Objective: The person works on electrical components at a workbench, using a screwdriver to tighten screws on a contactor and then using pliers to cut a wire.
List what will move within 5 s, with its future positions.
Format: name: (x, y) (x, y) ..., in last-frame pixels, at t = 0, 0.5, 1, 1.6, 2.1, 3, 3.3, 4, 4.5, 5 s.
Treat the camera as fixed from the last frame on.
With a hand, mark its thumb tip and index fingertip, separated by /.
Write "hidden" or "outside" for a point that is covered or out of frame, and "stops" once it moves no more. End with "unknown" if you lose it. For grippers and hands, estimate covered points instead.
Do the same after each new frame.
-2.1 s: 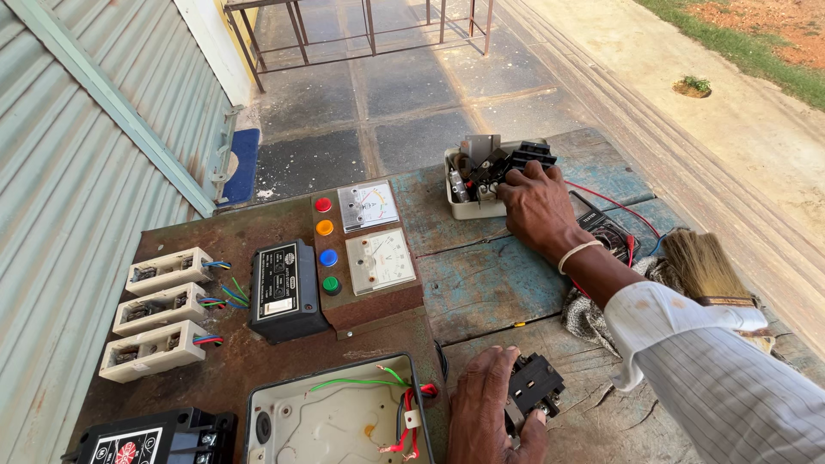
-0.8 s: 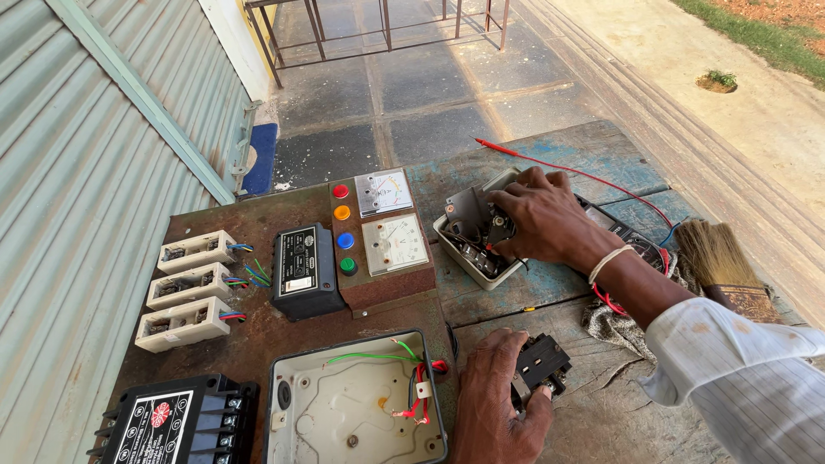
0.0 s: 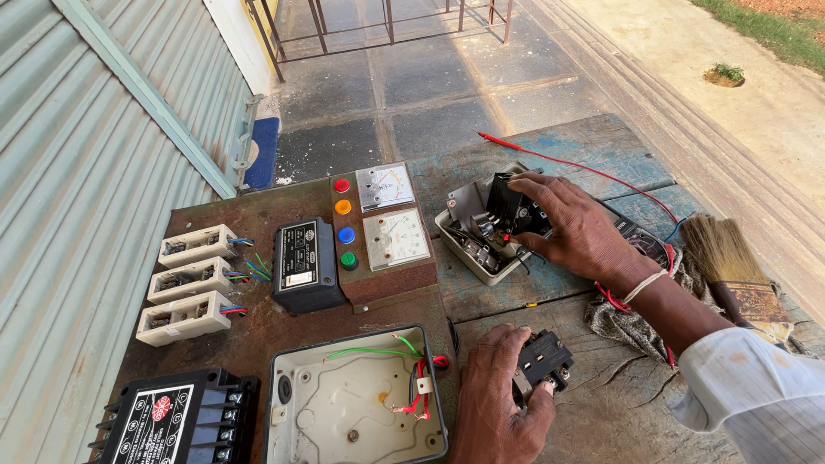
black finned terminal block: (513, 197) (507, 167) (538, 151) hidden hidden (567, 204) stops
black contactor with metal base: (540, 365) (542, 364) (538, 363) (536, 362) (536, 361) (529, 345) (536, 357) (541, 360) (539, 357) (540, 350)
black relay with red button and wire: (505, 235) (509, 216) (521, 212) (538, 211) (547, 215) outside outside (714, 453) (719, 439) (722, 435)
left hand: (544, 390)/(519, 330) (545, 391)/(520, 331) (542, 389)/(517, 330) (540, 387)/(516, 330) (538, 386)/(515, 330) (606, 418)/(583, 355) (633, 430)/(603, 391) (560, 417)/(516, 352) (527, 399)/(501, 332) (524, 383)/(491, 317)
right hand: (518, 242)/(513, 182) (522, 215)/(512, 163) (540, 202)/(553, 111) (519, 175)/(541, 161) (549, 171)/(547, 201) (679, 389)/(617, 317) (686, 379)/(613, 346) (614, 419)/(600, 352) (637, 409)/(633, 343) (634, 405)/(641, 346)

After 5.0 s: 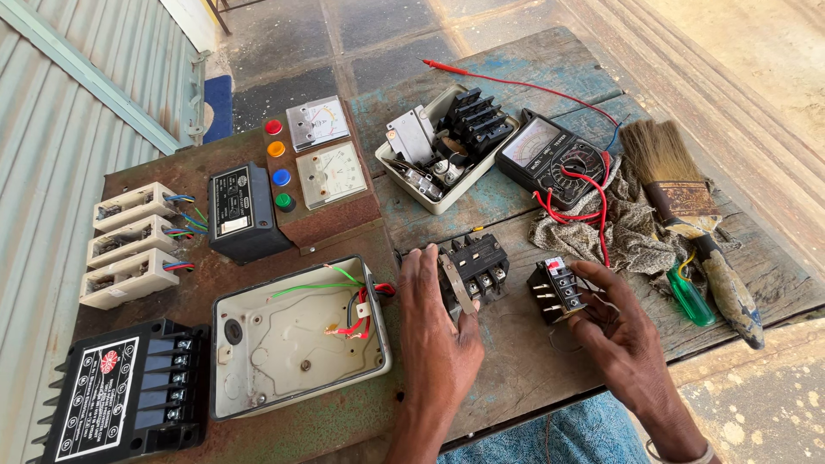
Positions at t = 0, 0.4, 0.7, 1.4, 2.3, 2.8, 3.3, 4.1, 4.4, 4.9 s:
black relay with red button and wire: (556, 289) (555, 289) (556, 285) (534, 299) (514, 311) (532, 305) stops
green-handled screwdriver: (688, 295) (688, 295) (688, 295) (688, 295) (688, 295) (678, 278) (685, 284) (768, 253) (688, 256) (772, 272)
left hand: (466, 307)/(426, 246) (552, 367)/(525, 311) (578, 373)/(553, 301) (556, 341)/(507, 275) (519, 346)/(502, 286) (523, 333)/(524, 285) (523, 330)/(524, 284) (525, 327)/(520, 286) (525, 324)/(520, 285) (534, 333)/(523, 285)
right hand: (571, 315)/(578, 261) (585, 312)/(585, 263) (572, 325)/(566, 261) (573, 338)/(555, 287) (577, 388)/(567, 307) (686, 296)/(702, 283) (675, 291)/(705, 270) outside (793, 213)/(719, 241) outside/(731, 289)

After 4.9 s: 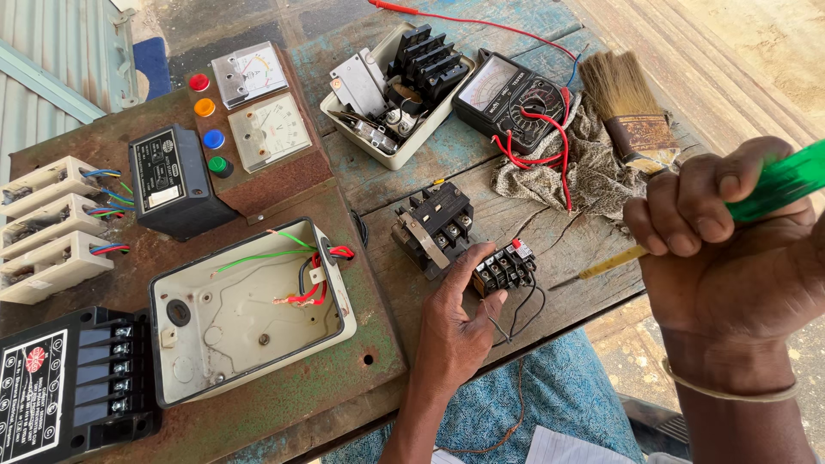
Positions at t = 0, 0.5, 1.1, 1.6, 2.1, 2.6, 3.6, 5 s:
green-handled screwdriver: (741, 206) (663, 226) (636, 226) (632, 258) (629, 264) (635, 284) (641, 305) (620, 294)
right hand: outside/(698, 230) (793, 226)/(650, 259) (755, 214)/(630, 250) (745, 256)/(629, 269) (741, 267)/(628, 274) (696, 285)/(622, 274) (673, 237)/(602, 314) (681, 223)/(607, 275)

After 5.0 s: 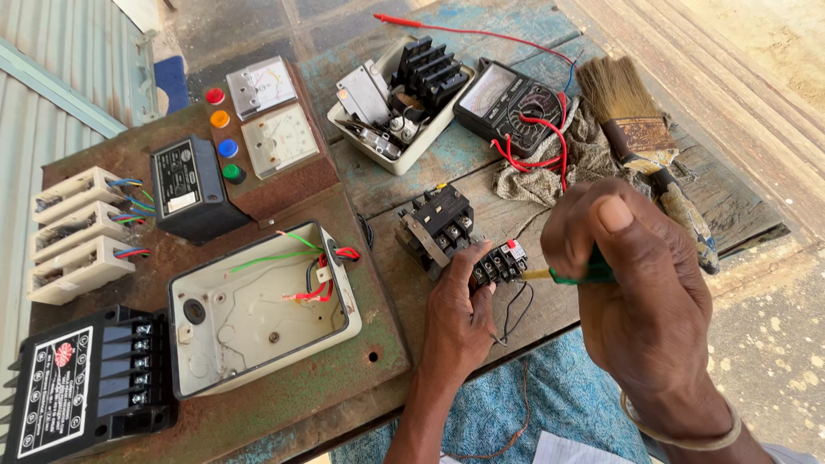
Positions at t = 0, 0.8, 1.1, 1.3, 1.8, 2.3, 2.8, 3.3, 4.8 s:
green-handled screwdriver: (570, 272) (612, 276) (602, 280) (567, 280) (638, 242) (618, 225) (570, 216) (547, 204) (553, 187)
right hand: (630, 212)/(579, 265) (692, 204)/(596, 290) (660, 199)/(582, 282) (660, 236)/(578, 283) (814, 187)/(715, 233) (789, 149)/(686, 217) (644, 128)/(580, 202) (599, 136)/(538, 193) (615, 92)/(564, 151)

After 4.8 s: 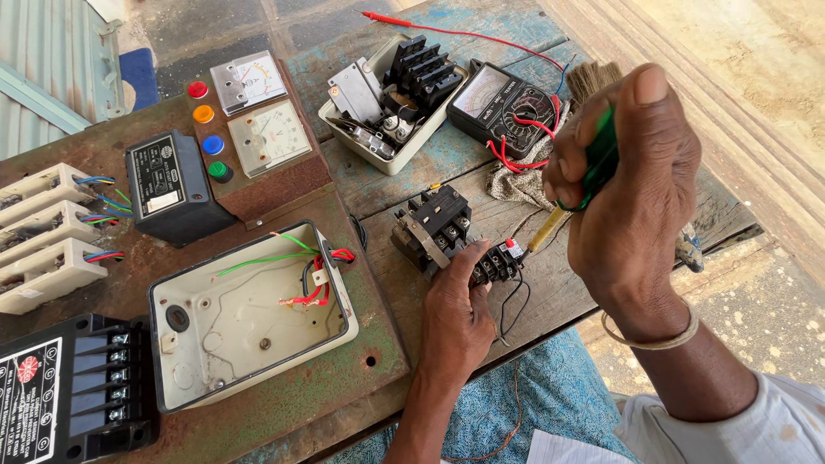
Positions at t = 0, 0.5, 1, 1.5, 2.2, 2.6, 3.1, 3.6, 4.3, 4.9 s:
green-handled screwdriver: (586, 187) (528, 207) (566, 183) (567, 208) (576, 209) (577, 217) (593, 203) (555, 221) (601, 218) (612, 205)
left hand: (485, 283)/(485, 242) (483, 285)/(483, 243) (484, 283)/(486, 240) (485, 286)/(488, 242) (484, 283)/(488, 240) (487, 280)/(489, 238) (486, 284)/(489, 243) (491, 287)/(491, 242) (493, 281)/(492, 236) (508, 282)/(496, 232)
right hand: (671, 86)/(595, 148) (565, 143)/(538, 224) (623, 98)/(546, 183) (640, 130)/(576, 202) (651, 100)/(565, 204) (642, 129)/(571, 214) (654, 121)/(577, 219) (646, 141)/(567, 222) (699, 140)/(598, 210) (530, 254)/(533, 235)

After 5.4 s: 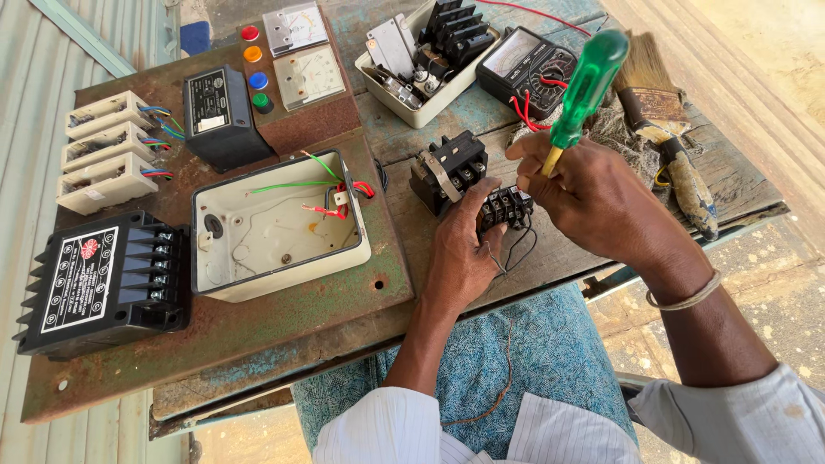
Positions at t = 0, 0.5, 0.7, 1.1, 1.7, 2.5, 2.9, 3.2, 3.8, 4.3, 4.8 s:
green-handled screwdriver: (575, 116) (600, 111) (580, 139) (591, 128) (579, 117) (590, 127) (582, 123) (628, 82) (501, 149) (496, 139) (496, 139)
left hand: (504, 227)/(495, 178) (496, 228)/(493, 179) (499, 227)/(492, 179) (498, 227)/(492, 181) (494, 227)/(488, 181) (496, 229)/(487, 184) (492, 228)/(486, 186) stops
right hand: (525, 183)/(520, 158) (537, 180)/(535, 154) (529, 195)/(526, 174) (534, 191)/(528, 172) (525, 187)/(527, 172) (534, 192)/(531, 169) (526, 187)/(531, 166) (551, 157)/(561, 139) (542, 186)/(540, 185) (526, 224)/(526, 228) (533, 242)/(531, 237)

